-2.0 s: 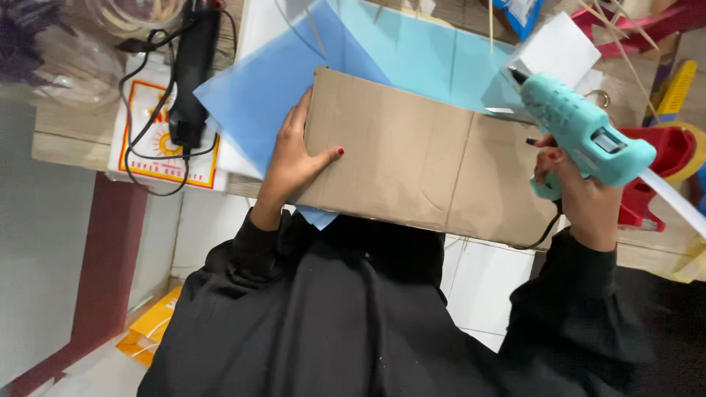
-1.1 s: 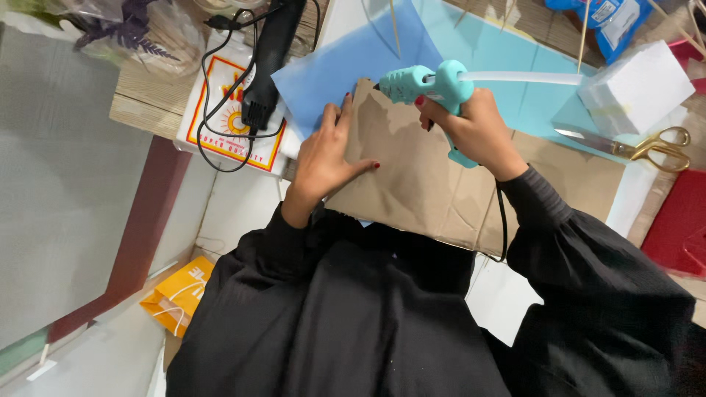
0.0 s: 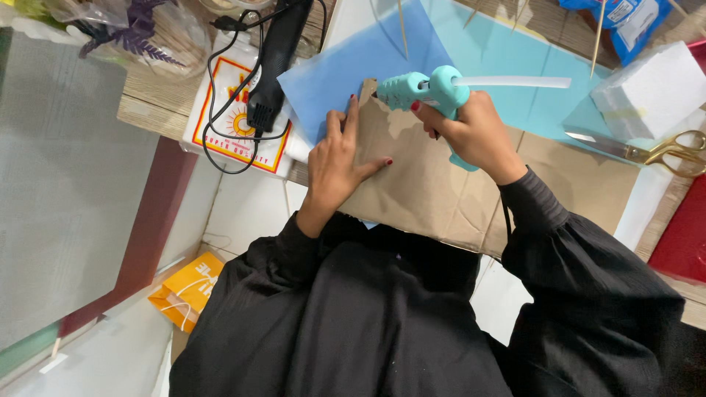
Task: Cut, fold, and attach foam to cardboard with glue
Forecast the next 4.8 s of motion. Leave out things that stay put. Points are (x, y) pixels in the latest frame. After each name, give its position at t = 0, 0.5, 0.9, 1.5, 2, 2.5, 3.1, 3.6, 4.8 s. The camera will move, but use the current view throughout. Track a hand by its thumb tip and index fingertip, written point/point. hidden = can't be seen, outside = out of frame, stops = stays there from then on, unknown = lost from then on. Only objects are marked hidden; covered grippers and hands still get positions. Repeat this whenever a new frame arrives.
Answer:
turquoise hot glue gun: (432, 95) (446, 95) (468, 102) (501, 123) (513, 124) (517, 125) (543, 142) (560, 152) (605, 168)
right hand: (417, 114)/(429, 138) (430, 114)/(445, 141) (448, 118)/(464, 148) (481, 139)/(494, 169) (490, 134)/(492, 163) (493, 135)/(502, 168) (522, 151)/(530, 187) (538, 165)/(543, 198) (578, 176)/(584, 221)

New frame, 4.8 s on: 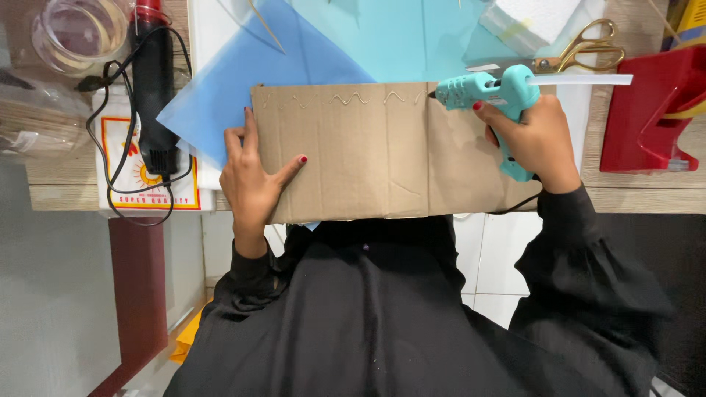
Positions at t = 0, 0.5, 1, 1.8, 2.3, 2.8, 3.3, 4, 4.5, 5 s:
brown cardboard sheet: (403, 151) (404, 151) (404, 152) (402, 152) (402, 151) (401, 150) (402, 150) (394, 154) (359, 161) (328, 156)
turquoise hot glue gun: (499, 93) (517, 95) (541, 98) (568, 107) (576, 104) (600, 102) (613, 109) (636, 117) (607, 64) (587, 51)
left hand: (308, 164)/(248, 115) (306, 164)/(247, 115) (305, 164)/(247, 115) (305, 163)/(247, 114) (305, 163)/(247, 114) (304, 164)/(246, 113) (304, 163)/(248, 113) (294, 170)/(239, 124) (244, 192)/(175, 146) (214, 207)/(132, 162)
right hand: (478, 109)/(500, 151) (499, 113)/(505, 147) (523, 114)/(522, 148) (547, 121)/(555, 166) (555, 117)/(553, 156) (578, 115)/(576, 161) (589, 121)/(584, 165) (603, 152)/(611, 137) (579, 103)/(605, 78) (579, 98)/(601, 65)

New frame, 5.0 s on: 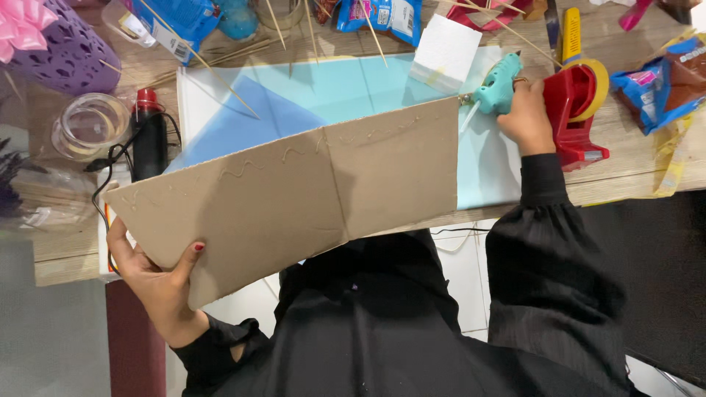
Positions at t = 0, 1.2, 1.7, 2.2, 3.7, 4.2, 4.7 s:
brown cardboard sheet: (298, 193) (314, 144) (322, 134) (354, 105) (353, 125) (356, 124) (345, 122)
turquoise hot glue gun: (498, 86) (500, 136) stops
white foam block: (445, 53) (476, 36) (378, 120) (340, 186) (272, 218) (265, 211) (259, 196)
left hand: (200, 247)/(129, 217) (238, 204)/(172, 182) (242, 199)/(177, 185) (243, 179)/(188, 169) (244, 183)/(234, 176) (246, 186)/(235, 173) (247, 187)/(230, 173)
right hand: (504, 121)/(512, 95) (438, 105)/(585, 43) (407, 196)/(462, 94) (353, 261)/(392, 144) (292, 269)/(301, 177) (283, 266)/(294, 175) (289, 239)/(323, 188)

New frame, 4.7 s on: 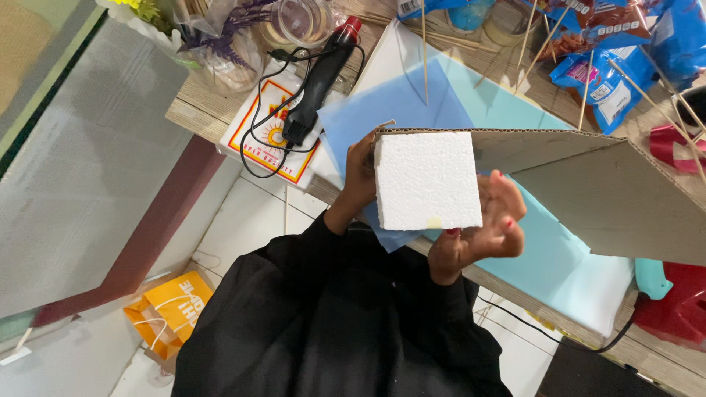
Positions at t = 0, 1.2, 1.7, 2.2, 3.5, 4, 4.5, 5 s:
brown cardboard sheet: (546, 171) (547, 172) (546, 170) (548, 169) (566, 162) (590, 159) (571, 159) (576, 168)
white foam block: (427, 181) (430, 186) (432, 184) (431, 184) (470, 228) (475, 228) (478, 215) (496, 201)
left hand: (406, 162)/(401, 141) (402, 169)/(401, 159) (398, 169)/(400, 159) (396, 169)/(399, 162) (387, 227)/(416, 214) (412, 206)/(508, 152) (396, 228)/(461, 156) (422, 245)/(466, 155)
right hand: (447, 241)/(514, 222) (377, 235)/(464, 218) (380, 236)/(464, 222) (382, 236)/(465, 223) (437, 290)/(554, 257) (454, 290)/(531, 267) (485, 277)/(537, 231) (499, 270)/(536, 198)

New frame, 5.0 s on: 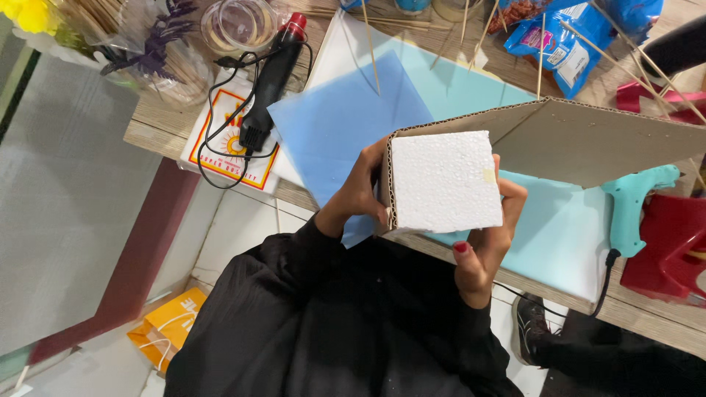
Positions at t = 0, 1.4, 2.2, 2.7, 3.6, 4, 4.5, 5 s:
brown cardboard sheet: (524, 138) (524, 142) (533, 139) (527, 137) (518, 139) (483, 151) (471, 153) (452, 164)
white foam block: (445, 182) (449, 189) (456, 183) (458, 181) (440, 180) (398, 157) (361, 149) (340, 115)
left hand: (384, 235)/(418, 139) (411, 257)/(424, 151) (411, 257)/(424, 139) (419, 242)/(418, 145) (396, 212)/(411, 141) (322, 167)/(350, 106) (300, 140)/(356, 102) (277, 115)/(336, 119)
right hand: (453, 252)/(486, 174) (435, 247)/(481, 167) (409, 285)/(505, 192) (411, 244)/(519, 204) (386, 239)/(497, 209) (377, 210)/(447, 177) (358, 191)/(398, 154) (358, 147)/(352, 107)

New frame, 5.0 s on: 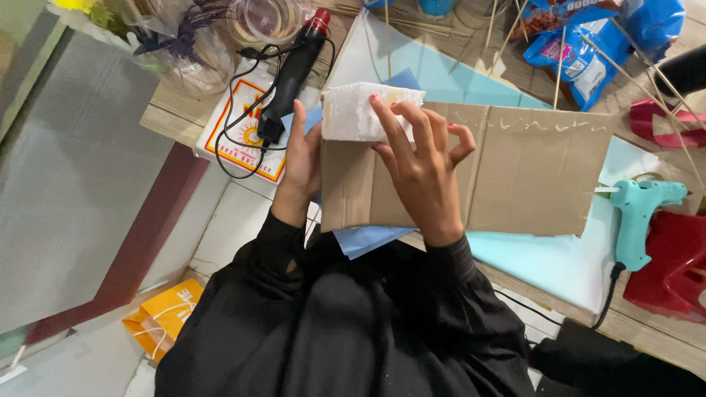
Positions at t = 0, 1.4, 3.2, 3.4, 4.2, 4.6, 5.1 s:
brown cardboard sheet: (469, 169) (455, 172) (483, 199) (493, 194) (500, 189) stops
white foam block: (366, 112) (352, 104) (393, 128) stops
yellow and blue utility knife: outside outside hidden hidden (495, 202) (464, 205) (450, 199)
left hand: (299, 110)/(356, 117) (318, 107)/(342, 107) (389, 172)/(366, 105) (383, 154)/(365, 108) stops
right hand: (380, 146)/(380, 106) (602, 258)/(613, 262) unknown

